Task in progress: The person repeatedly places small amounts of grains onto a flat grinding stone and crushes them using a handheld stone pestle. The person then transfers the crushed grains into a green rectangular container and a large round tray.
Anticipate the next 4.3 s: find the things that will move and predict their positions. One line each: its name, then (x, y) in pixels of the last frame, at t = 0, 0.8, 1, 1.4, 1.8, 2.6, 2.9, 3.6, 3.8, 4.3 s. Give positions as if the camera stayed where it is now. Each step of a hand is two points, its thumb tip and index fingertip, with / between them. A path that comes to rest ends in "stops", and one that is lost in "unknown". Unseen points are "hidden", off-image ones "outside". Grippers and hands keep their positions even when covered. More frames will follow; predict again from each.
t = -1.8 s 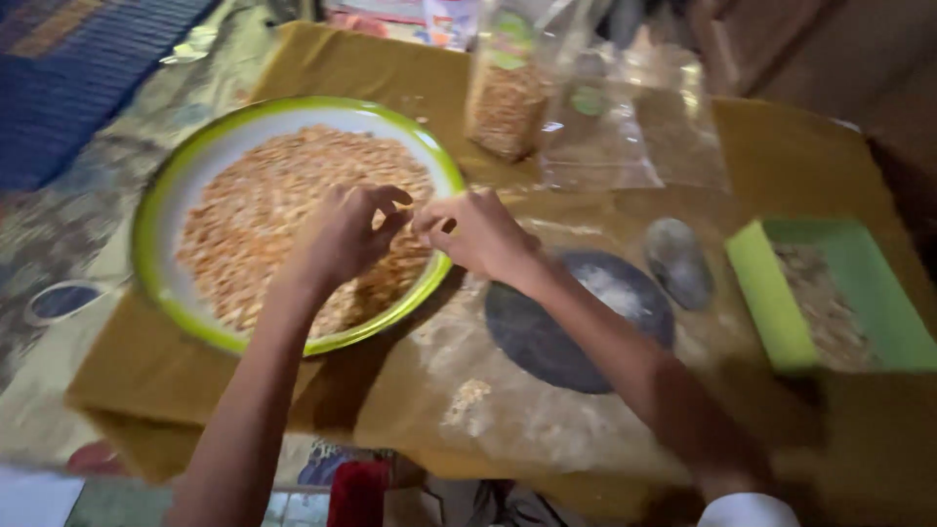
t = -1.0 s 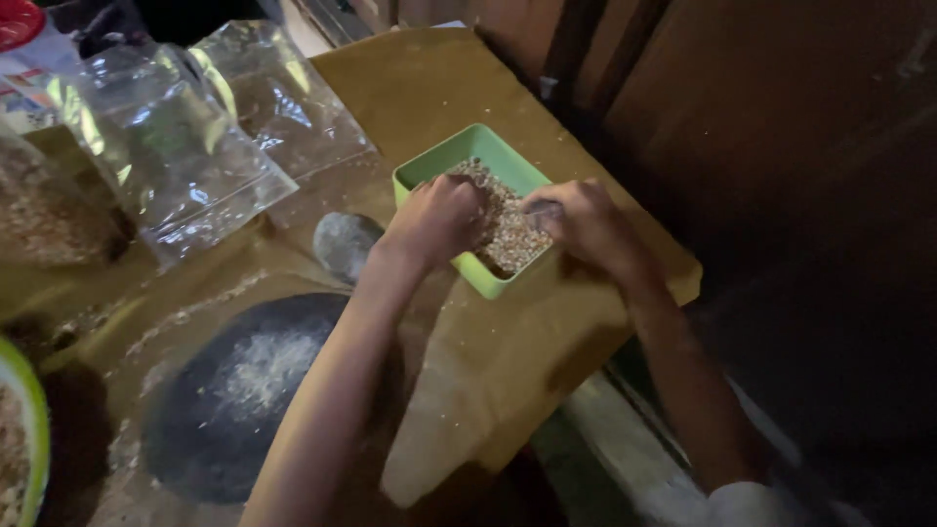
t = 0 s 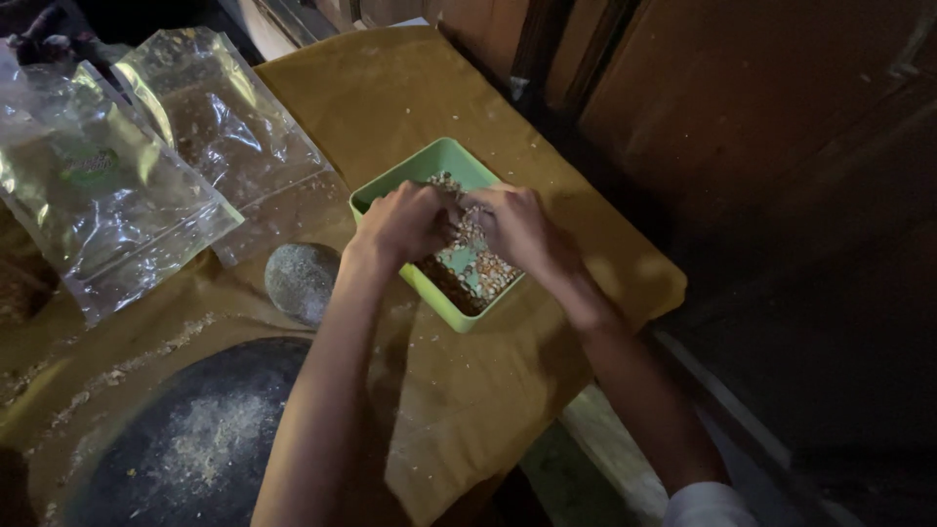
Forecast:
pale corn kernel: hidden hidden hidden hidden hidden (295, 331) (213, 469) (198, 455) stops
orange corn kernel: hidden hidden hidden hidden hidden (353, 276) (226, 431) (216, 441) stops
left hand: (449, 235)/(443, 230) (445, 231)/(438, 230) (445, 232)/(436, 228) (444, 219)/(437, 224) (447, 215)/(443, 214) (285, 333)/(282, 327) (213, 470)/(196, 452) (185, 471)/(187, 452) (190, 464)/(191, 439) (132, 437)/(147, 399)
right hand: (476, 218)/(463, 210) (486, 243)/(478, 238) (481, 245)/(476, 238) (475, 235)/(474, 227) (470, 226)/(469, 217) (361, 280)/(351, 268) (234, 430)/(219, 422) (221, 443)/(218, 439) (208, 421)/(210, 417) (287, 305)/(316, 258)

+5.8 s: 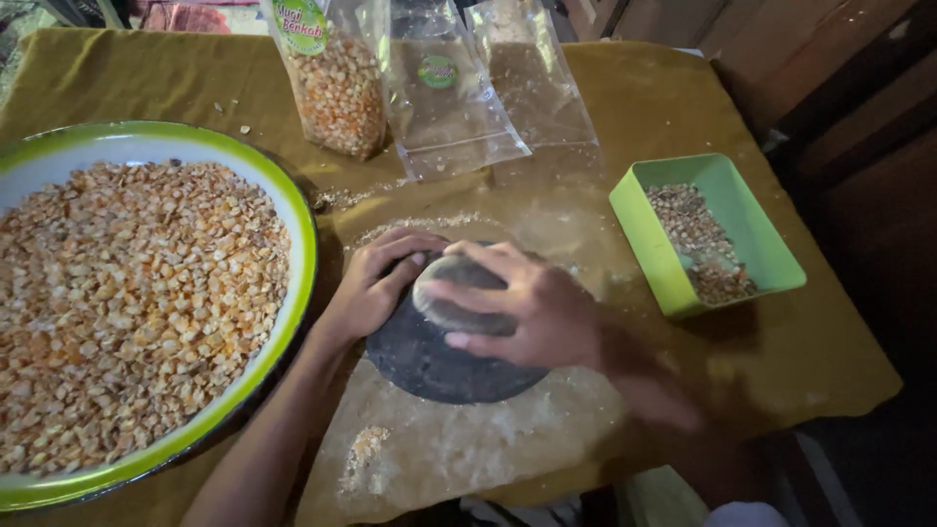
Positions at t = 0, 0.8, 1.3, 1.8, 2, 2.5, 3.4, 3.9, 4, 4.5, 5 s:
grey oval stone pestle: (466, 294) (445, 301) (473, 290) (470, 297) (489, 276) (493, 272) (545, 223) (553, 228) stops
left hand: (423, 257)/(450, 247) (418, 255)/(448, 248) (418, 256)/(446, 246) (416, 255)/(446, 246) (414, 256)/(446, 246) (417, 256)/(446, 246) (450, 282)/(457, 271) (462, 302)/(459, 288) (460, 302)/(458, 286) (462, 304)/(468, 290) (457, 297)/(460, 286)
right hand: (452, 342)/(428, 293) (435, 346)/(410, 309) (459, 335)/(436, 292) (463, 336)/(438, 300) (474, 317)/(456, 271) (471, 308)/(459, 254) (564, 175)/(526, 178) (547, 194)/(553, 183) (548, 195)/(555, 186) (490, 305)/(479, 288) (490, 309)/(490, 296)

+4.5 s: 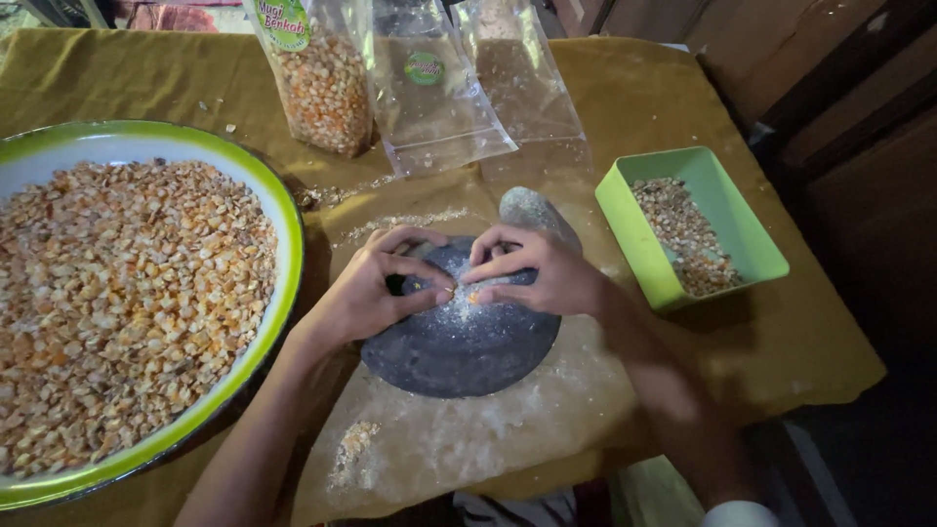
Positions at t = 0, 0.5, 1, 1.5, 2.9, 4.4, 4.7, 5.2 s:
pale corn kernel: (449, 290) (445, 289) (263, 293) (145, 256) hidden hidden hidden hidden
orange corn kernel: (473, 297) (475, 294) (299, 307) (181, 275) hidden hidden hidden hidden
left hand: (450, 298)/(455, 284) (444, 292)/(446, 281) (257, 304)/(265, 288) (140, 260)/(154, 243) (647, 228)/(648, 216) (678, 264)/(668, 243) (671, 270)/(670, 245) (680, 269)/(677, 250)
right hand: (477, 298)/(466, 282) (478, 302)/(477, 290) (304, 315)/(302, 299) (190, 280)/(184, 266) (686, 243)/(682, 239) (693, 227)/(699, 222) (696, 227)/(700, 222) (702, 225)/(699, 218)

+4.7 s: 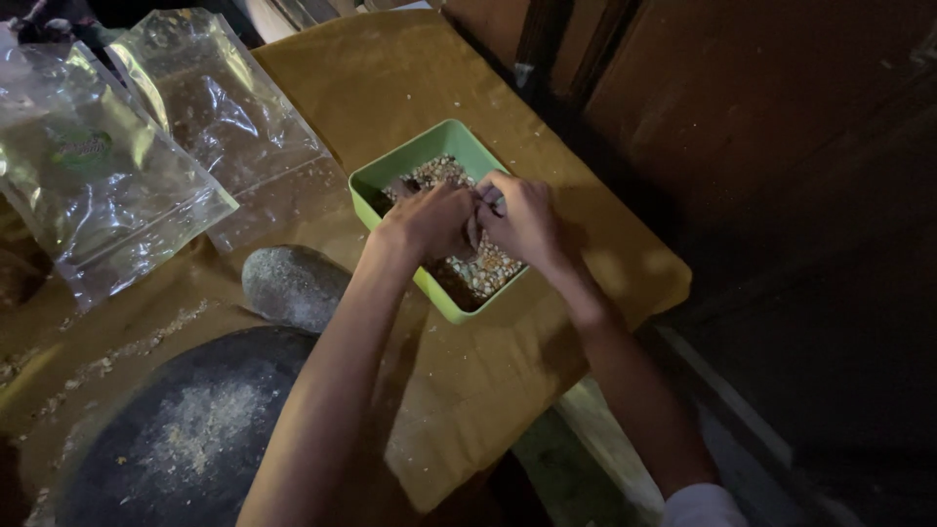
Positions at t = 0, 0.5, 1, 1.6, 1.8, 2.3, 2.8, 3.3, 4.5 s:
grey oval stone pestle: (293, 287) (293, 287) (293, 287) (293, 287) (293, 287) (293, 287) (302, 286) (302, 283) (142, 476)
pale corn kernel: hidden hidden hidden (218, 406) (180, 453) (172, 446) (142, 464) stops
orange corn kernel: hidden hidden hidden (300, 310) (220, 415) (218, 412) (224, 418) stops
left hand: (477, 254)/(469, 227) (481, 253)/(472, 234) (471, 230)/(469, 212) (220, 402)/(229, 395) (186, 454)/(200, 444) (190, 454)/(195, 430) (157, 425)/(164, 407) (108, 413)/(137, 384) (109, 402)/(143, 378)
right hand: (475, 206)/(478, 200) (481, 202)/(475, 195) (478, 197)/(477, 190) (298, 316)/(286, 309) (195, 426)/(194, 419) (206, 424)/(196, 417) (283, 284)/(299, 231) (283, 300)/(295, 234) outside

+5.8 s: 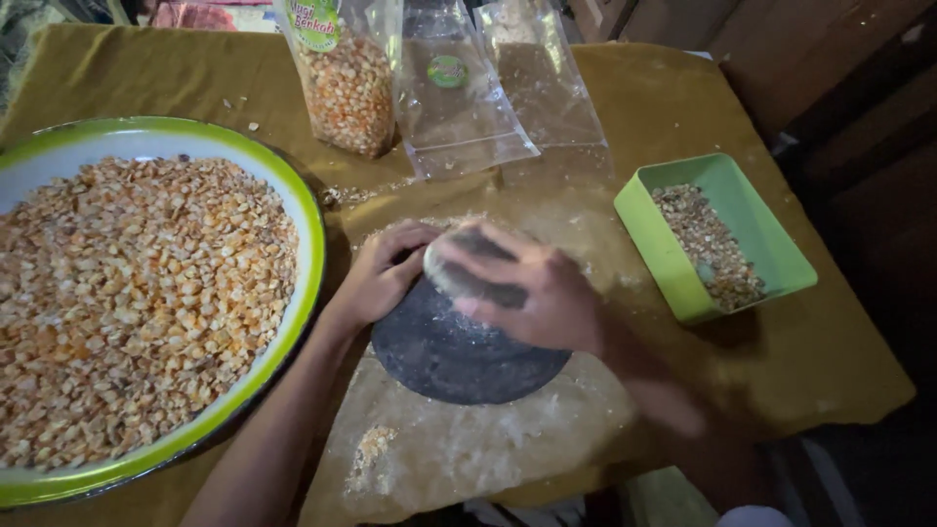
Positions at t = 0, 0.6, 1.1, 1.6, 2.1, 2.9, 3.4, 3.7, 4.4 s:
grey oval stone pestle: (477, 268) (480, 263) (503, 250) (507, 263) (494, 264) (561, 222) (563, 212) stops
pale corn kernel: (475, 298) (475, 298) (475, 298) (475, 298) (475, 298) (476, 297) (472, 296) (470, 294) (275, 296)
orange corn kernel: (487, 303) (487, 303) (487, 303) (487, 303) (487, 303) (487, 303) (487, 303) (481, 300) (335, 295)
left hand: (435, 247)/(452, 248) (433, 247)/(450, 246) (431, 246)/(449, 244) (432, 247)/(454, 244) (431, 248)/(451, 244) (472, 300)/(476, 289) (470, 303)/(471, 289) (468, 302)/(470, 287) (275, 305)/(280, 289)
right hand: (461, 310)/(442, 256) (465, 306)/(446, 254) (485, 291)/(469, 230) (492, 306)/(478, 243) (477, 299)/(456, 246) (563, 190)/(571, 189) (494, 301)/(481, 291) (487, 304)/(483, 297) (345, 299)/(334, 287)

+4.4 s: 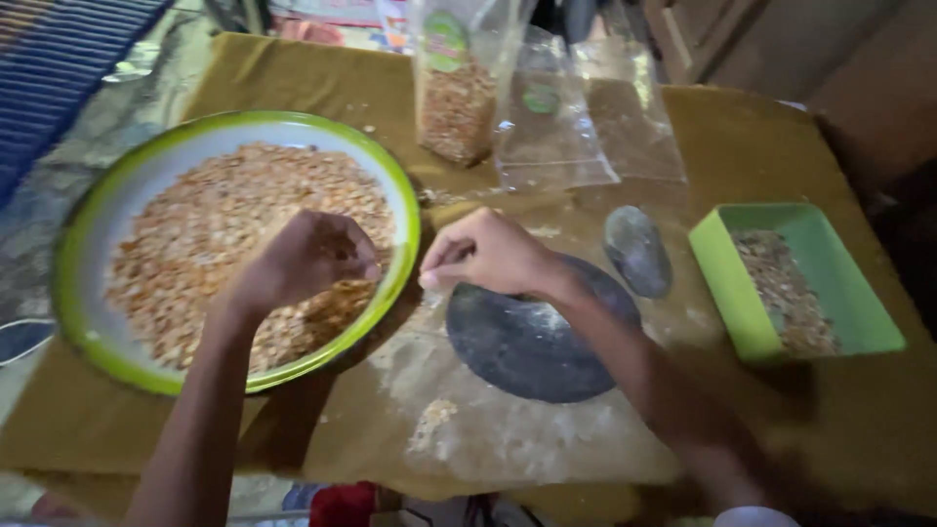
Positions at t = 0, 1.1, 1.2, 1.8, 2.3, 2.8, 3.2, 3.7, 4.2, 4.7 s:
left hand: (374, 278)/(380, 265) (690, 282)/(683, 277) (744, 280)/(740, 281) (727, 284)/(736, 273) (733, 298)/(727, 276) (756, 272)/(755, 261) (719, 247)/(722, 254) (563, 280)/(561, 278) (552, 304)/(545, 300) (552, 314)/(551, 301)
right hand: (434, 281)/(427, 270) (778, 285)/(774, 274) (808, 299)/(807, 286) (756, 302)/(756, 294) (756, 303)/(761, 298) (762, 298)/(772, 290) (760, 258)/(758, 250) (602, 273)/(600, 266) (568, 305)/(573, 299) (565, 307)/(564, 300)

